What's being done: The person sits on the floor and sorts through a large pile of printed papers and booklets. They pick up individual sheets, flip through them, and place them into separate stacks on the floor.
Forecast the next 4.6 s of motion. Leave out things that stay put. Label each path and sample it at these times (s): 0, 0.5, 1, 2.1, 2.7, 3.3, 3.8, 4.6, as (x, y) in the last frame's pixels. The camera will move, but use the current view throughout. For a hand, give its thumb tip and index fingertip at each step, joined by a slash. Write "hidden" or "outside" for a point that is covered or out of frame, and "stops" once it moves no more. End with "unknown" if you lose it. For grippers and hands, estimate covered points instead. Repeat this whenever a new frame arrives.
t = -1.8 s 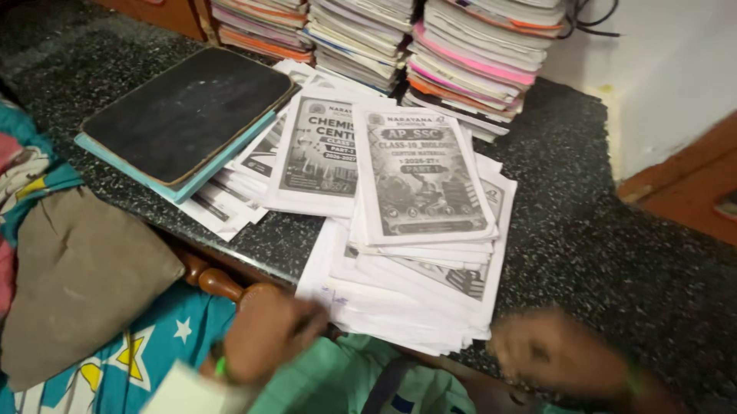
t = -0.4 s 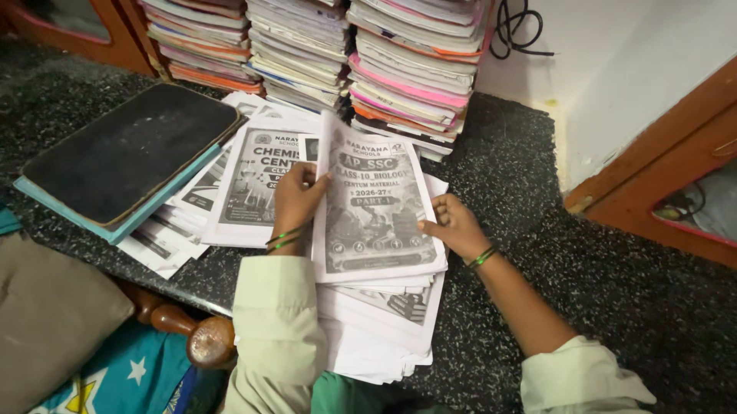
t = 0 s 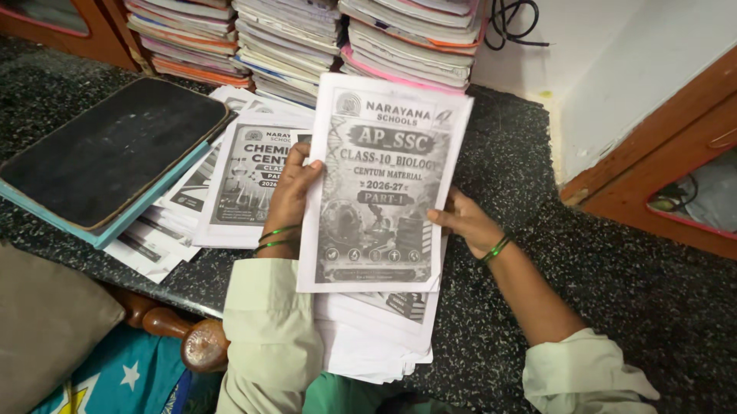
AP SSC biology booklet: (382, 186) (392, 189) (522, 191) (550, 263) (516, 181) (508, 140) (505, 132) (516, 129)
English HTA booklet: (303, 149) (303, 149) (303, 149) (362, 205) (360, 205) (369, 207) (372, 200) (385, 177)
left hand: (319, 165)/(316, 157) (336, 173)/(332, 145) (353, 190)/(359, 173) (314, 180)/(296, 165) (317, 183)/(291, 165) (319, 186)/(298, 170) (317, 171)/(306, 152) (325, 168)/(314, 142)
right hand: (430, 213)/(429, 192) (438, 209)/(447, 167) (575, 200)/(568, 178) (593, 264)/(588, 252) (539, 204)/(562, 182) (482, 187)/(482, 166) (482, 179)/(481, 159) (430, 227)/(427, 201)

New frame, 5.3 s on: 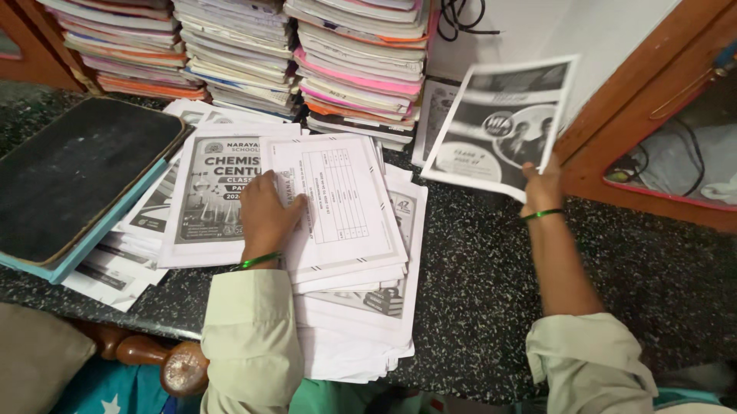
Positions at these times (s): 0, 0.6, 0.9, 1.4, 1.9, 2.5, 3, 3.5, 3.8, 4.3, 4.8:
English HTA booklet: (503, 124) (470, 134) (472, 132) (481, 138) (481, 138) (481, 138) (481, 138) (481, 138) (481, 138) (481, 138) hidden
white booklet with printed table: (334, 205) (337, 208) (339, 208) (352, 224) (402, 235) (415, 214) (405, 201) (488, 162) (475, 155) (468, 134) (473, 132)
Summer CDF booklet: hidden hidden hidden hidden hidden (469, 324) (469, 324) (413, 248) (409, 248) (413, 243) (415, 243)
left hand: (301, 198)/(268, 172) (288, 196)/(265, 174) (289, 196)/(264, 177) (307, 218)/(295, 200) (355, 269)/(331, 230) (367, 248)/(337, 220) (346, 214)/(341, 199) (355, 225)/(355, 217) (355, 229)/(356, 220) (356, 229)/(357, 221) (345, 226)/(344, 218)
right hand: (525, 167)/(534, 153) (489, 176)/(506, 151) (478, 185)/(479, 170) (406, 230)/(418, 212) (429, 225)/(440, 209) (462, 181)/(465, 177) (454, 207)/(445, 178) (540, 181)/(535, 168) (521, 170)/(521, 160) (447, 191)/(445, 168) (459, 175)/(451, 159)

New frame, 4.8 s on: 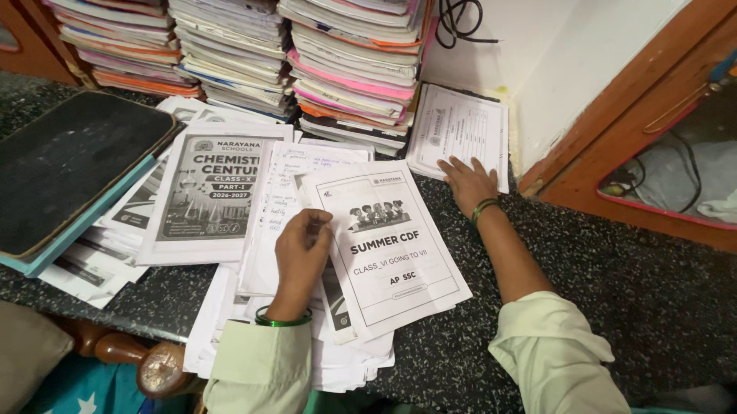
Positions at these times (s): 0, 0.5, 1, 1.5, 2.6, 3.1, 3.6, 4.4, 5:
Summer CDF booklet: (390, 247) (389, 249) (388, 249) (383, 240) (459, 158) (461, 138) stops
white sheets with faint handwriting: hidden hidden hidden hidden (382, 247) (382, 247) (382, 247) (383, 246) (385, 232)
left hand: (327, 227)/(327, 220) (326, 226)/(317, 211) (328, 226)/(311, 204) (321, 217)/(311, 204) (322, 225)/(318, 213) (323, 226)/(318, 216) (322, 228)/(318, 217) (322, 226)/(316, 215) (327, 227)/(303, 201)
right hand: (447, 178)/(440, 162) (445, 180)/(446, 163) (414, 204)/(420, 195) (414, 194)/(413, 174) (482, 171)/(495, 155) (457, 187)/(457, 181) (474, 182)/(457, 171) (402, 209)/(412, 194) (403, 203)/(409, 157)

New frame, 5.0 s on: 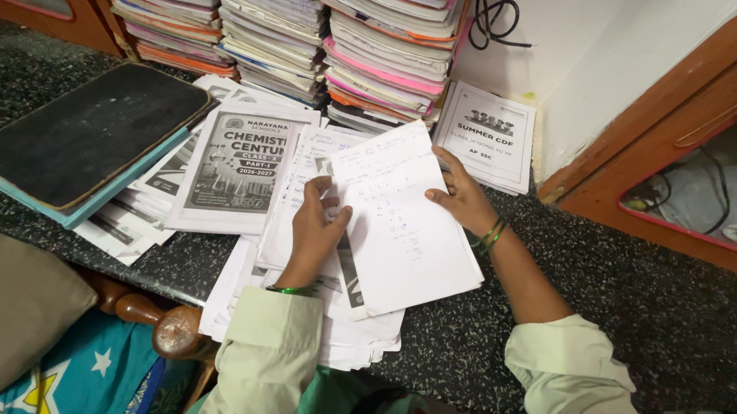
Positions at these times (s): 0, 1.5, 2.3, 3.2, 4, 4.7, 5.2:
white sheets with faint handwriting: (405, 219) (499, 102) (482, 134) (486, 93) (486, 93) (486, 93) hidden
Class-X supplementary study booklet: (351, 276) (381, 224) (384, 225) (386, 224) (486, 169) (482, 155) (488, 133)
left hand: (348, 209)/(327, 182) (335, 196)/(328, 180) (347, 208)/(341, 190) (337, 208)/(321, 183) (335, 207)/(323, 185) (339, 208)/(328, 188) (340, 209)/(330, 188)
right hand: (424, 194)/(434, 149) (515, 152)/(517, 143) (464, 190)/(475, 178) (419, 209)/(432, 196) (524, 179)/(519, 171) (457, 208)/(459, 177) (477, 183)/(460, 170)

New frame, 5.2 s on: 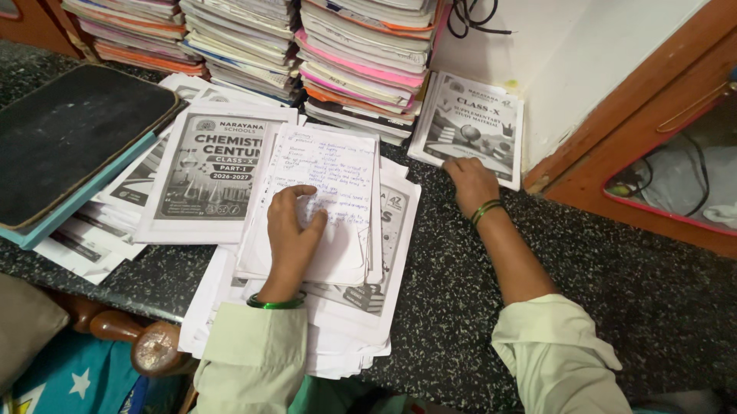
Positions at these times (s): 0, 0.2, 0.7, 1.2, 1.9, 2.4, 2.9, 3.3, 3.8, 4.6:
handwritten notes in blue ink: (318, 204) (318, 204) (321, 207) (356, 210) (370, 186) (352, 172) (516, 86) (476, 131) (473, 129) (454, 154)
2026-2027 booklet with ornate border: (375, 224) (375, 224) (375, 224) (375, 224) (375, 224) (375, 224) (375, 224) (375, 224) (375, 224) (344, 207)
left hand: (322, 214)/(311, 193) (322, 214)/(310, 193) (330, 228)/(313, 195) (332, 247)/(313, 219) (343, 197)/(334, 181) (325, 183)/(323, 165) (338, 191)/(344, 183) (341, 198)/(344, 186) (336, 197)/(338, 185) (299, 196)/(277, 179)
right hand: (462, 179)/(444, 167) (461, 180)/(441, 168) (419, 182)/(420, 177) (386, 202)/(389, 189) (412, 179)/(418, 158) (406, 195)/(403, 162) (508, 148)/(525, 129) (489, 158)/(515, 132) (464, 174)/(467, 155) (394, 202)/(399, 192)

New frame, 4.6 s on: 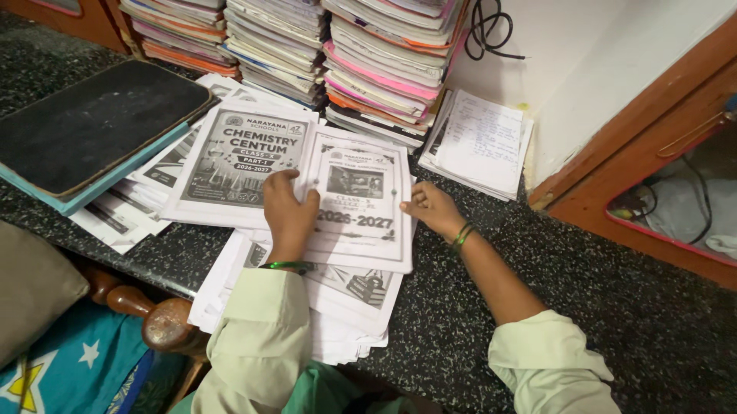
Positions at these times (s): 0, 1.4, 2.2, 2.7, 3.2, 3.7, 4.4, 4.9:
2026-2027 booklet with ornate border: (355, 201) (532, 113) (479, 140) (476, 138) (493, 137) (493, 137) (493, 137) hidden
physics home task booklet: (357, 285) (367, 251) (362, 249) (362, 249) (371, 248) (404, 200) (410, 149) (524, 83)
left hand: (312, 191)/(293, 173) (320, 187)/(321, 172) (325, 192)/(320, 174) (330, 195)/(320, 177) (338, 207)/(329, 185) (353, 183)/(349, 163) (359, 192)/(354, 170) (365, 200)/(362, 168)
right hand: (401, 205)/(407, 197) (535, 165)/(568, 143) (483, 192)/(476, 178) (477, 184)/(475, 167) (415, 224)/(424, 207) (460, 175)/(453, 159) (428, 218)/(420, 196) (501, 153)/(502, 146)

